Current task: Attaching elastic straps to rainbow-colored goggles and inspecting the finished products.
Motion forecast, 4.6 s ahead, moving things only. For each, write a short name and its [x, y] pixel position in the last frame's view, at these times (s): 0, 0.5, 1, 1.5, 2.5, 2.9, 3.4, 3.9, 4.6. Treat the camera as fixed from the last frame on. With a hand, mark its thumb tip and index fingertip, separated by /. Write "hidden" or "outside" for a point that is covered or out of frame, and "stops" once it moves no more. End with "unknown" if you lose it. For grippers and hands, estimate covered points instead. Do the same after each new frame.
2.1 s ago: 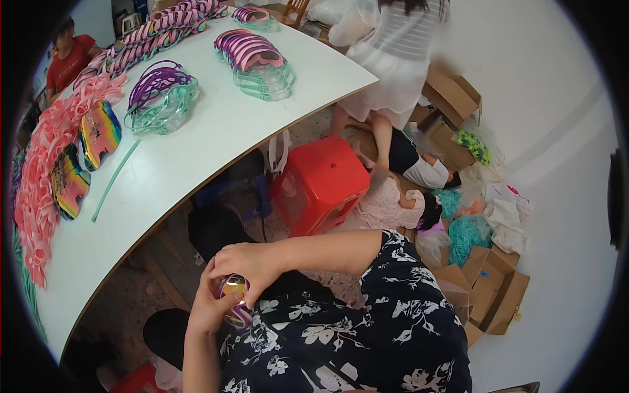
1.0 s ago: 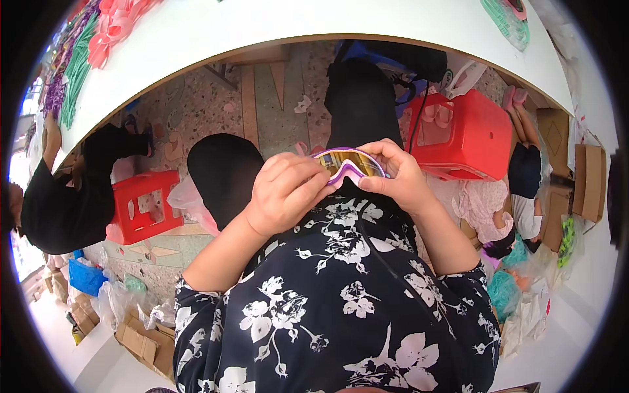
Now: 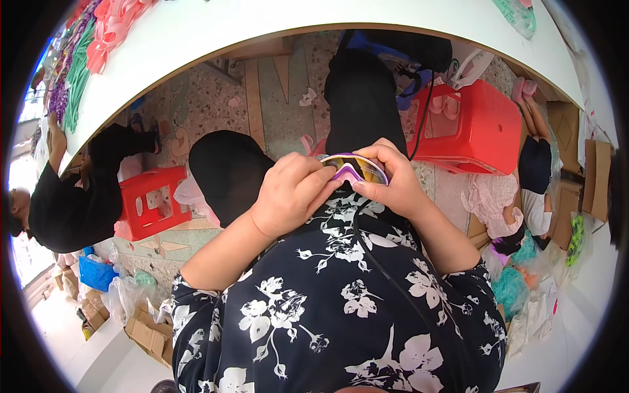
purple-framed rainbow goggles with teal strap: [348, 169] [346, 176] [347, 190] [342, 189] [340, 201] [346, 194] [345, 197] [343, 191] [340, 188]
left hand: [333, 183]/[331, 173] [336, 194]/[329, 182] [342, 213]/[331, 167] [337, 200]/[329, 168] [337, 216]/[329, 180] [331, 225]/[323, 171] [330, 230]/[323, 180] [333, 217]/[323, 166] [333, 214]/[326, 171]
right hand: [353, 189]/[356, 161] [352, 200]/[355, 165] [357, 215]/[358, 170] [354, 211]/[360, 178] [348, 222]/[344, 183] [360, 212]/[358, 174] [359, 215]/[357, 177] [355, 210]/[353, 168] [357, 213]/[351, 167]

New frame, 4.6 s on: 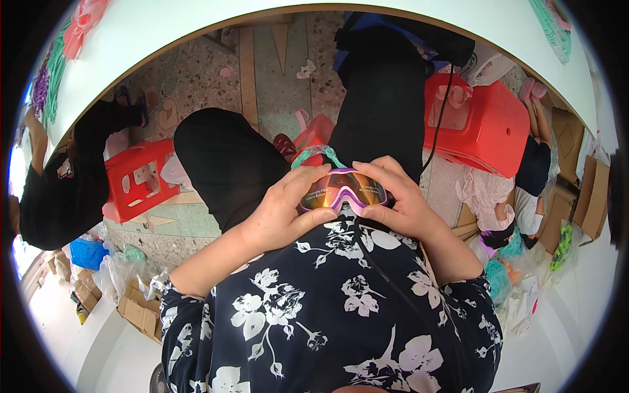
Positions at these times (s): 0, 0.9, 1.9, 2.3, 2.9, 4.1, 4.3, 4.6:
purple-framed rainbow goggles with teal strap: [343, 189] [343, 187] [349, 172] [339, 191] [349, 182] [338, 187] [339, 181] [351, 173]
left hand: [333, 217]/[328, 169] [330, 218]/[330, 166] [324, 200]/[333, 141] [326, 218]/[329, 168] [342, 191]/[337, 159] [331, 212]/[326, 165] [334, 203]/[326, 161] [340, 190]/[338, 146]
right hand: [359, 218]/[356, 166] [364, 211]/[361, 162] [364, 205]/[371, 145] [357, 219]/[355, 166] [352, 190]/[361, 156] [354, 209]/[353, 162] [350, 198]/[351, 158] [351, 189]/[365, 149]

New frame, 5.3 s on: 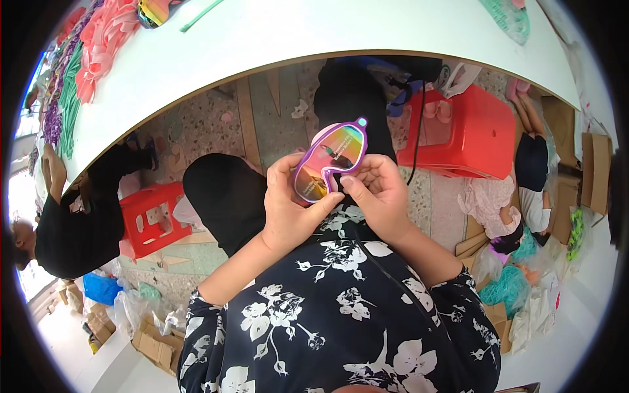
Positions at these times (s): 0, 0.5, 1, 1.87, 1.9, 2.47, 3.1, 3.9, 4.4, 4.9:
purple-framed rainbow goggles with teal strap: [329, 162] [323, 168] [326, 177] [332, 176] [332, 176] [336, 179] [336, 180] [337, 177] stops
left hand: [337, 196]/[299, 158] [336, 202]/[294, 171] [331, 202]/[303, 168] [339, 175]/[326, 140] [339, 175]/[326, 140] [340, 176]/[332, 146] [340, 177]/[334, 147] [345, 184]/[334, 147] [334, 179]/[329, 153] [333, 182]/[340, 170]
right hand: [345, 182]/[353, 166] [343, 184]/[347, 172] [346, 182]/[352, 170] [336, 191]/[342, 180] [336, 190]/[342, 180] [342, 188]/[344, 174] [345, 189]/[345, 179] [341, 194]/[346, 178] stops

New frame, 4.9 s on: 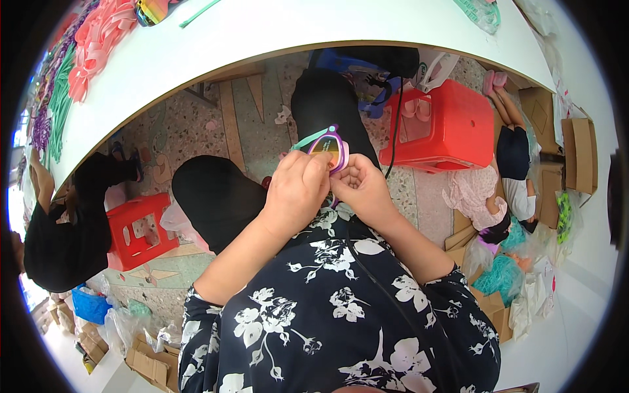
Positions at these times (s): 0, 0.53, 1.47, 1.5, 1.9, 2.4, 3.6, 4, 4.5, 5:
left hand: [323, 170]/[330, 155] [325, 171]/[329, 156] [322, 166]/[316, 155] [323, 165]/[316, 155] [319, 159]/[315, 143] [331, 166]/[329, 136] [333, 168]/[322, 132] [334, 169]/[327, 139] [336, 170]/[330, 142] [338, 171]/[333, 145]
right hand: [329, 181]/[334, 165] [327, 184]/[332, 167] [320, 189]/[329, 173] [319, 189]/[328, 173] [318, 190]/[331, 175] [320, 193]/[332, 178] [341, 179]/[349, 166] [343, 181]/[348, 170] [349, 181]/[344, 173] [347, 188]/[347, 172]

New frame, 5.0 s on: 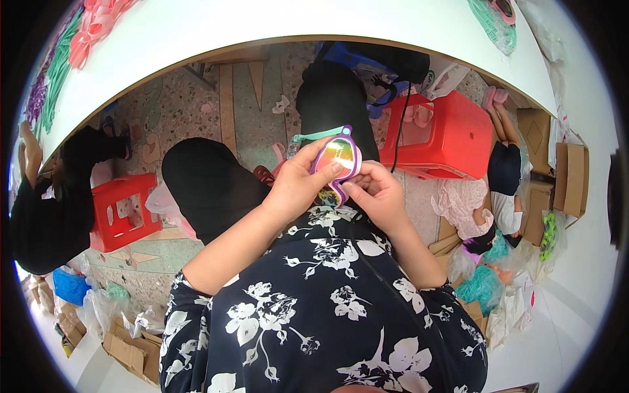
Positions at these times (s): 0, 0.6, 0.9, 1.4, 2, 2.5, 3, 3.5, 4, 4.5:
purple-framed rainbow goggles with teal strap: [338, 168] [341, 168] [342, 170] [341, 168] [341, 163] [343, 166] [343, 167] [343, 167] [346, 167] [353, 171]
left hand: [341, 168]/[338, 141] [345, 168]/[343, 143] [347, 171]/[344, 147] [346, 170]/[344, 145] [346, 166]/[343, 139] [347, 170]/[345, 144] [346, 167]/[348, 144] [346, 167]/[347, 144] [352, 168]/[352, 144] [359, 171]/[360, 154]
right hand: [348, 186]/[349, 169] [353, 180]/[347, 167] [353, 183]/[347, 169] [351, 185]/[361, 170] [357, 170]/[362, 159] [361, 168]/[358, 164] [355, 178]/[375, 161] [350, 181]/[360, 180] [353, 185]/[363, 179] [364, 186]/[356, 137]

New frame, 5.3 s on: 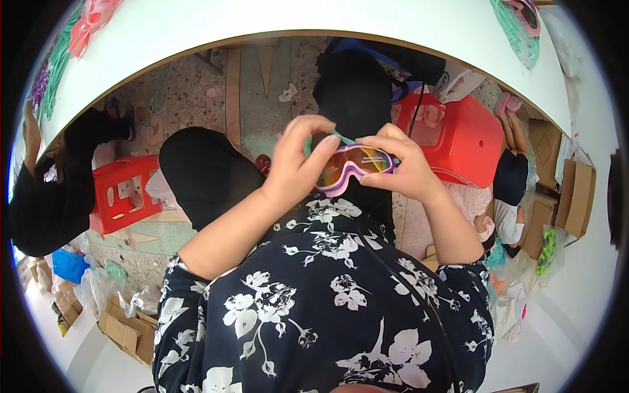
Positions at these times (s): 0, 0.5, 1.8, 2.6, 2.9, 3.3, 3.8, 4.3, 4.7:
purple-framed rainbow goggles with teal strap: [352, 168] [337, 173] [319, 196] [324, 204] [315, 208] [331, 212] [327, 213] [326, 191] [324, 183]
left hand: [330, 146]/[331, 136] [319, 187]/[323, 177] [303, 221]/[295, 178] [301, 208]/[308, 178] [307, 215]/[311, 184] [319, 229]/[319, 187] [319, 236]/[315, 191] [317, 203]/[315, 169] [318, 193]/[315, 164]
right hand: [364, 183]/[359, 144] [347, 188]/[353, 158] [329, 221]/[335, 176] [328, 229]/[337, 196] [328, 231]/[337, 219] [337, 238]/[344, 191] [339, 234]/[339, 190] [326, 199]/[340, 170] [323, 189]/[335, 166]

